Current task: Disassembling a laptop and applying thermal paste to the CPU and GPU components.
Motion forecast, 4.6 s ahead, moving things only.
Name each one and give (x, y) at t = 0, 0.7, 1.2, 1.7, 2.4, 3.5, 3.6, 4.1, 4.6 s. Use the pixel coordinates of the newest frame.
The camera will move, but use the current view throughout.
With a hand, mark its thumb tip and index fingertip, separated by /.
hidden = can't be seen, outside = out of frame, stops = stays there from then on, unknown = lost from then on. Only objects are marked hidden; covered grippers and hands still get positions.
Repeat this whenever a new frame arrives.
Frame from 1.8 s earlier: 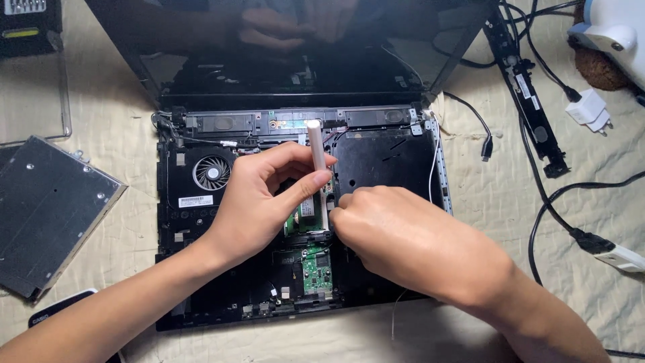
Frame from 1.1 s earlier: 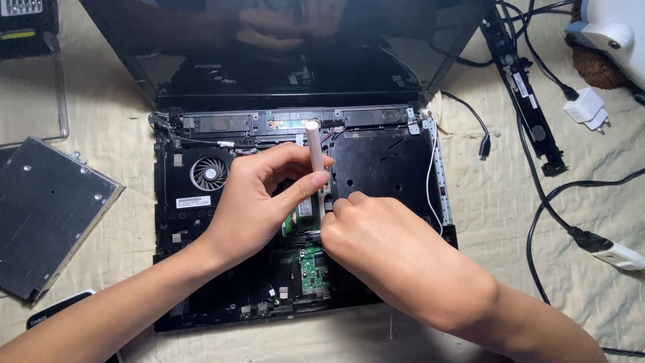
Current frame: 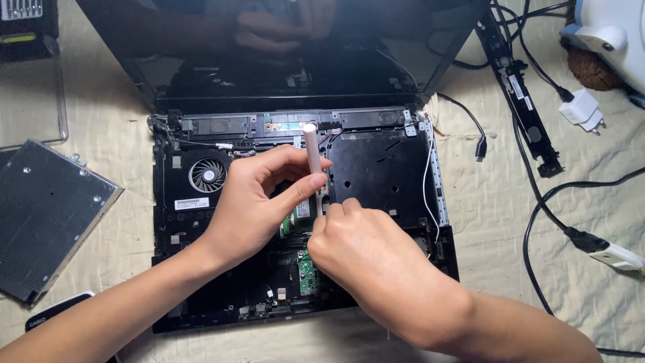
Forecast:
right hand: (366, 246)/(337, 244) (354, 233)/(344, 243) (367, 227)/(359, 242) (365, 234)/(360, 245) (361, 232)/(357, 248) (355, 229)/(349, 242) (353, 231)/(348, 245) (378, 235)/(360, 238) (360, 233)/(356, 244)

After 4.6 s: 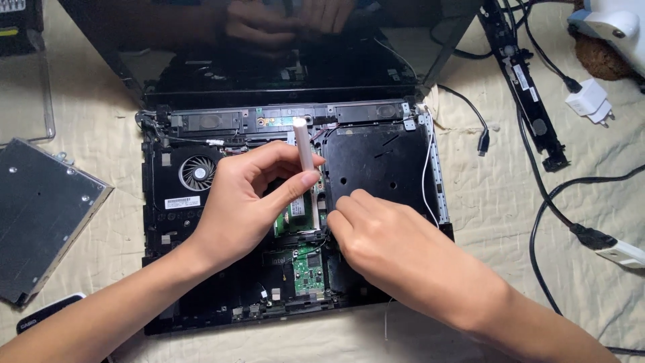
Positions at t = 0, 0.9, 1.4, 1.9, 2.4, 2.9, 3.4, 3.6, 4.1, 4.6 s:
right hand: (357, 230)/(353, 242) (357, 230)/(352, 247) (358, 231)/(353, 248) (359, 231)/(353, 250) (355, 232)/(351, 249) (354, 232)/(351, 249) (353, 229)/(348, 248) (352, 233)/(350, 245) (359, 232)/(352, 248) (344, 231)/(345, 240)

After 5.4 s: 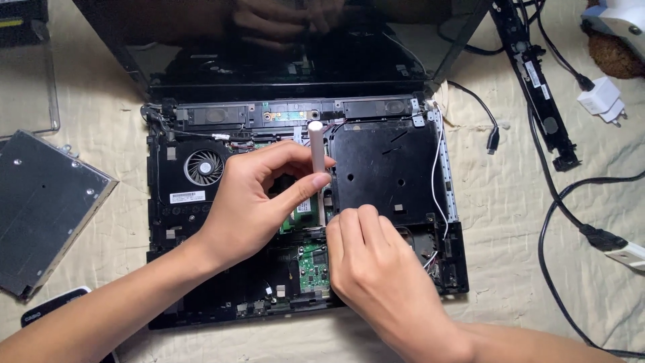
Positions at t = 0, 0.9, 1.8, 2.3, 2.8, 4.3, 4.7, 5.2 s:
white precision screwdriver: (319, 161) (318, 162) (318, 161) (319, 161) (318, 162) (331, 169) (309, 187) (293, 243)
left hand: (328, 179)/(332, 167) (327, 180)/(332, 169) (327, 179)/(331, 169) (328, 180)/(333, 168) (327, 180)/(332, 168) (336, 187)/(337, 183) (329, 201)/(322, 193) (334, 209)/(345, 197)
right hand: (348, 228)/(349, 235) (345, 226)/(342, 227) (345, 220)/(350, 242) (338, 229)/(353, 237) (340, 221)/(352, 240) (398, 160)/(403, 171) (351, 188)/(348, 193) (347, 198)/(344, 203)

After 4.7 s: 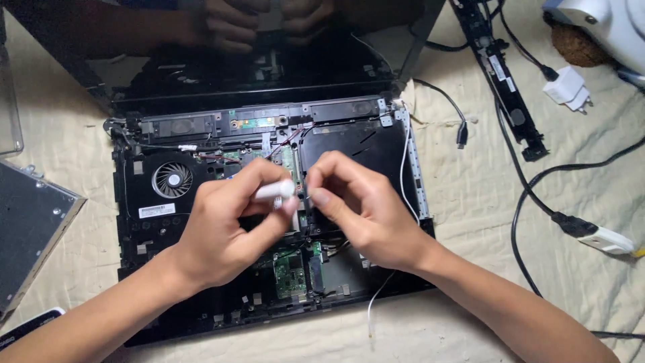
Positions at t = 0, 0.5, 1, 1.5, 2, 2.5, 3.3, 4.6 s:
white precision screwdriver: (272, 192) (255, 249) (263, 247) (265, 238) (269, 219) (300, 200) (307, 196) (287, 192)
left hand: (293, 205)/(286, 197) (297, 212)/(306, 200) (298, 206)/(291, 205) (299, 210)/(292, 204) (289, 201)/(281, 197) (287, 197)/(286, 194) (301, 202)/(291, 199) (291, 199)/(289, 201)
right hand: (312, 190)/(311, 195) (307, 201)/(307, 206) (306, 199)/(308, 207) (306, 201)/(308, 206) (311, 194)/(315, 199) (321, 212)/(327, 201) (310, 208)/(313, 211) (312, 216)/(321, 194)

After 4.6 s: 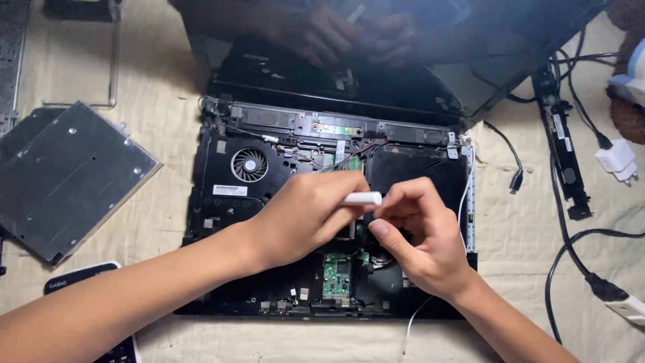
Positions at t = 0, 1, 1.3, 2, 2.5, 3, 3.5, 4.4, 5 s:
white precision screwdriver: (360, 199) (397, 186) (389, 186) (391, 187) (387, 184) (390, 184) (391, 185) (399, 187) (406, 191)
left hand: (362, 206)/(361, 207) (362, 189)/(367, 190) (358, 179)/(370, 163) (344, 171)/(350, 165) (340, 167)/(345, 163) (338, 169)/(343, 168) (342, 171)/(346, 170) (340, 178)/(350, 177) (355, 194)/(366, 187)
right hand: (375, 226)/(387, 207) (416, 188)/(405, 179) (397, 196)/(406, 183) (406, 185)/(390, 175) (405, 184)/(388, 176) (410, 184)/(389, 176) (409, 183)/(389, 177) (404, 186)/(398, 177) (423, 179)/(404, 183)

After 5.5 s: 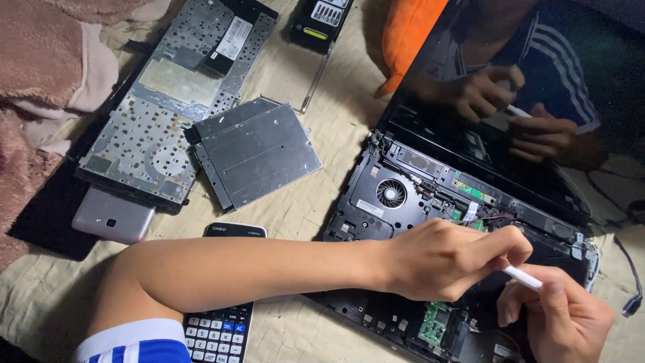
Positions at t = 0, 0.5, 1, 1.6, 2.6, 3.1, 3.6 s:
white precision screwdriver: (525, 278) (530, 279) (525, 281) (522, 276) (519, 270) (516, 271) (643, 274)
black plastic laptop cover panel: hidden hidden hidden hidden hidden (91, 49) (318, 87)
left hand: (498, 261)/(508, 259) (507, 262)/(506, 253) (510, 272)/(503, 255) (503, 325)/(520, 213) (122, 93)/(104, 109) (88, 71)/(92, 76) (261, 111)/(283, 110)
right hand: (550, 279)/(510, 277) (553, 284)/(507, 271) (552, 282)/(503, 276) (552, 281)/(510, 272) (546, 276)/(506, 267) (545, 276)/(504, 268) outside/(608, 271)

